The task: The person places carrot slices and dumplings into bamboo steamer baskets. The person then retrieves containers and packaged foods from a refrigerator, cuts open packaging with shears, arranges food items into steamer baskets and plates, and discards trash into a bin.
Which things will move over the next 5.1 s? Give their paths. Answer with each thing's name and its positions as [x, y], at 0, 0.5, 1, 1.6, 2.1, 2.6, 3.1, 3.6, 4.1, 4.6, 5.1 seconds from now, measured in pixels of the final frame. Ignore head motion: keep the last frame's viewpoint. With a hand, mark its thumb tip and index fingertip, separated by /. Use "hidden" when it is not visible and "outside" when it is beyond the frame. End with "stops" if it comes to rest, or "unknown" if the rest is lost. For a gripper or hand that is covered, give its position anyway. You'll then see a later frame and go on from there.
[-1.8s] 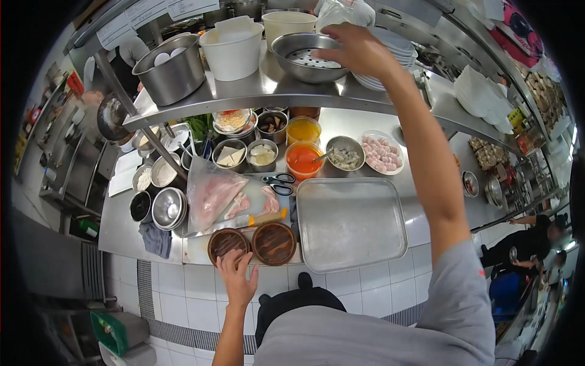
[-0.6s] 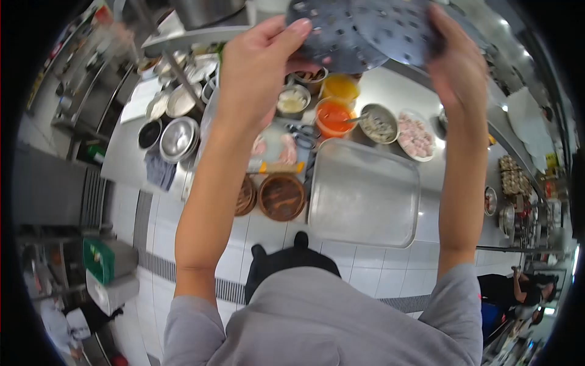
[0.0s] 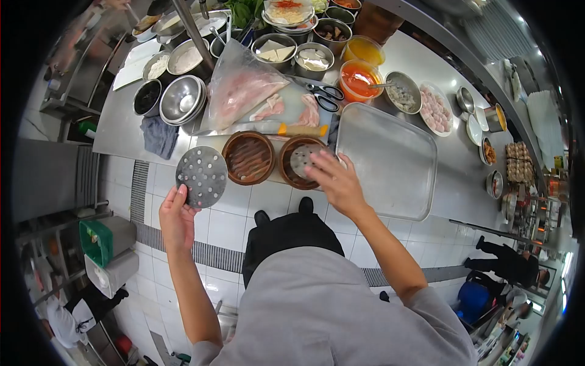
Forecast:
perforated metal steamer disc: [201, 177] [220, 165] [249, 158] stops
plate of shredded ginger and chili: [289, 9] [289, 9] [289, 9] [289, 9] [289, 9] hidden hidden hidden hidden [320, 5] [306, 6]
left hand: [181, 186]/[186, 183] [196, 171]/[204, 168] [260, 187]/[247, 167] [261, 167]/[251, 152] [259, 147]/[254, 137] [285, 24]/[283, 20] [277, 16]/[278, 14] [285, 16]/[283, 11] [284, 17]/[288, 10] [292, 18]/[292, 12] [284, 8]/[278, 8]
right hand: [321, 176]/[317, 160] [297, 191]/[296, 169] [311, 183]/[312, 164] [397, 40]/[397, 32] [303, 10]/[310, 14] outside outside outside outside outside [331, 2]/[330, 1]

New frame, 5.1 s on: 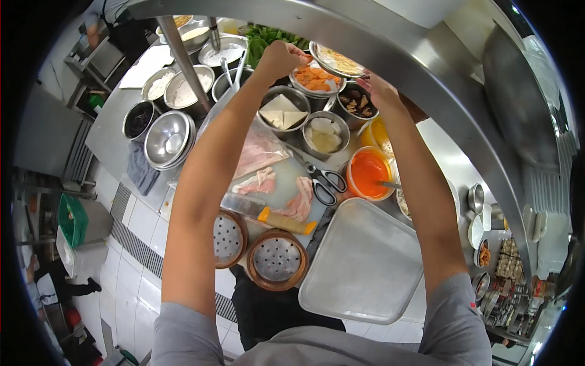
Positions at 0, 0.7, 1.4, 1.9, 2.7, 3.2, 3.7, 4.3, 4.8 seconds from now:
bamboo steamer with four dumplings: hidden hidden hidden hidden hidden hidden [425, 88] [448, 65] [443, 70]
carrot slices: [305, 59] [311, 84] [311, 82] [244, 181] [222, 226] [209, 234] [219, 233] [220, 238] [220, 238]
left hand: [308, 59]/[302, 56] [305, 81]/[308, 82] [301, 78]/[302, 79] [235, 188]/[237, 182] [204, 247]/[204, 243] [206, 249]/[206, 241] [223, 255]/[222, 249] [182, 241]/[178, 234] [243, 193]/[242, 185]
right hand: [369, 63]/[368, 61] [320, 88]/[315, 91] [330, 80]/[324, 81] [248, 184]/[244, 176] [227, 240]/[219, 233] [213, 247]/[214, 235] [412, 163]/[411, 157] [459, 85]/[457, 90] [465, 82]/[459, 84]

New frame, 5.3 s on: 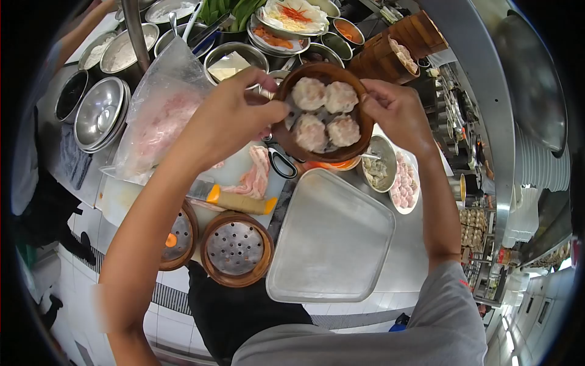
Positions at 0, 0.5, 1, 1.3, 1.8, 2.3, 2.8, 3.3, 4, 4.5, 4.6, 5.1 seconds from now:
perforated metal steamer disc: [179, 234] [179, 234] [179, 234] [179, 234] [179, 234] [179, 234] [179, 234] [179, 234] [166, 231] [91, 225] [57, 201] [51, 101]
perforated metal steamer disc: [235, 248] [235, 248] [235, 248] [235, 248] [235, 248] [235, 248] [235, 248] [235, 248] [227, 263] [141, 297] [88, 270] [40, 153]
bamboo steamer basket: [176, 236] [176, 236] [176, 236] [176, 236] [176, 236] [176, 236] [176, 236] [176, 236] [164, 232] [90, 225] [57, 199] [50, 100]
bamboo steamer basket: [236, 249] [236, 249] [236, 249] [236, 249] [236, 249] [236, 249] [236, 249] [236, 249] [226, 264] [140, 297] [87, 271] [39, 152]
bamboo steamer with four dumplings: [323, 113] [200, 156] [132, 269] [134, 274] [124, 283] [142, 356] [131, 363] [148, 358] [64, 328] hidden hidden [31, 129]
bamboo steamer with four dumplings: [426, 33] [419, 31] [421, 32] [426, 31] [420, 89] [149, 229] [76, 300] [90, 277] hidden hidden hidden hidden
carrot slices: [171, 240] [171, 240] [171, 240] [171, 240] [171, 240] hidden hidden hidden [160, 234] [83, 224] [51, 199] [49, 98]
left hand: [291, 103]/[276, 97] [145, 162]/[139, 129] [93, 273]/[86, 255] [94, 273]/[93, 266] [86, 263]/[83, 246] [127, 313]/[116, 269] [107, 334]/[96, 310] [119, 330]/[113, 309] [50, 309]/[45, 302] unknown
right hand: [364, 100]/[359, 86] [417, 27]/[428, 28] [425, 33]/[438, 36] [425, 32]/[438, 35] [427, 121]/[438, 112] [227, 245]/[210, 229] [164, 268]/[130, 266] [180, 251]/[153, 247] [203, 255]/[186, 247] [114, 277]/[99, 257] [68, 246]/[57, 228] [41, 125]/[44, 122]

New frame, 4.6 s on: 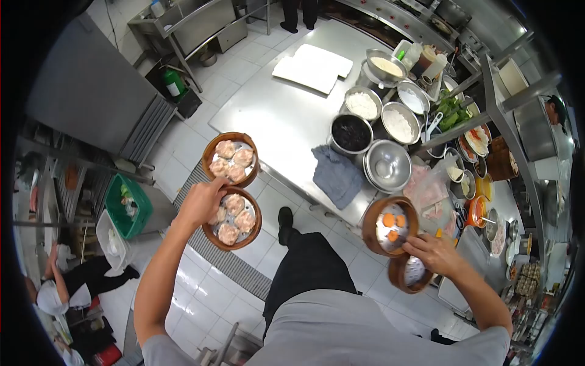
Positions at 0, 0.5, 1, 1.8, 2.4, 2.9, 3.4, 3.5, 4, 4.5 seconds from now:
perforated metal steamer disc: [391, 226] [302, 115] [315, 88] [310, 68] [310, 68] [310, 68] [310, 68] [310, 68] [310, 68] hidden
perforated metal steamer disc: [414, 269] [292, 160] [298, 121] [300, 108] stops
bamboo steamer basket: [390, 225] [302, 115] [315, 89] [318, 85] stops
bamboo steamer basket: [410, 270] [293, 163] [300, 125] [302, 113] stops
bamboo steamer with four dumplings: [231, 218] [244, 125] [258, 100] [265, 92] stops
bamboo steamer with four dumplings: [230, 160] [264, 89] [283, 73] [286, 67] stops
carrot slices: [394, 225] [303, 115] [317, 90] [316, 79] stops
refrigerator door: [87, 90] [87, 90] [87, 90] [87, 90] [95, 91] [80, 119] [66, 158] [66, 154] hidden hidden
left hand: [223, 192]/[224, 183] [248, 108]/[251, 102] [265, 85]/[268, 84] [111, 18]/[103, 17] unknown
right hand: [419, 256]/[407, 245] [302, 137]/[302, 135] [312, 103]/[311, 104] [290, 87]/[294, 80] [281, 60]/[289, 57] unknown

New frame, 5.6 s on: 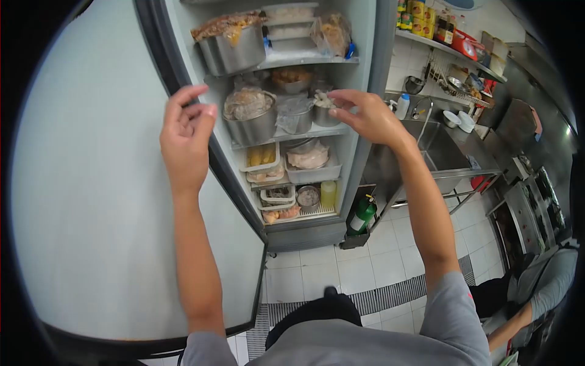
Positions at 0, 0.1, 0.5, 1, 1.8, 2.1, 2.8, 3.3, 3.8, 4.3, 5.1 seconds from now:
white dumpling: hidden hidden hidden hidden [228, 88] [229, 104] [411, 316] outside outside stops
white dumpling: hidden hidden hidden hidden hidden [263, 82] [419, 357] outside outside outside outside
left hand: [212, 109]/[205, 92] [243, 121]/[242, 111] [247, 80]/[239, 83] [239, 77]/[232, 78] [234, 84]/[226, 80] [230, 99]/[224, 95] [414, 326]/[421, 313] outside outside outside outside
right hand: [335, 111]/[334, 94] [316, 106]/[316, 95] [253, 73]/[255, 69] [253, 74]/[253, 69] [250, 76]/[249, 70] [265, 89]/[264, 79] [416, 358]/[419, 359] outside outside outside outside

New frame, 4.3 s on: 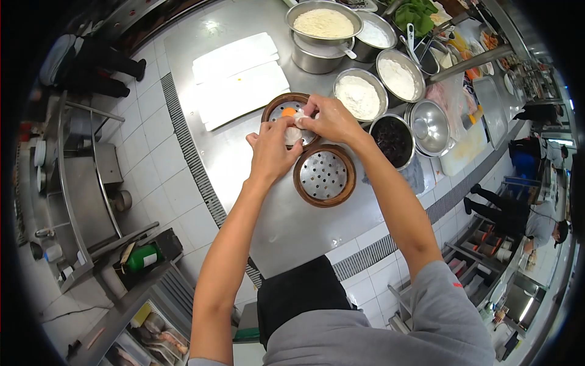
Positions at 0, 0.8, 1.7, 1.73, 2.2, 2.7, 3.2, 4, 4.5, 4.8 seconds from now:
left hand: [301, 142]/[293, 122] [277, 118]/[292, 96] [170, 275]/[152, 262] [172, 282]/[155, 270] outside unknown
right hand: [303, 125]/[309, 111] [304, 100]/[309, 91] [285, 105]/[284, 101] [285, 107]/[285, 103] [287, 78]/[283, 65] [60, 272]/[48, 272] unknown

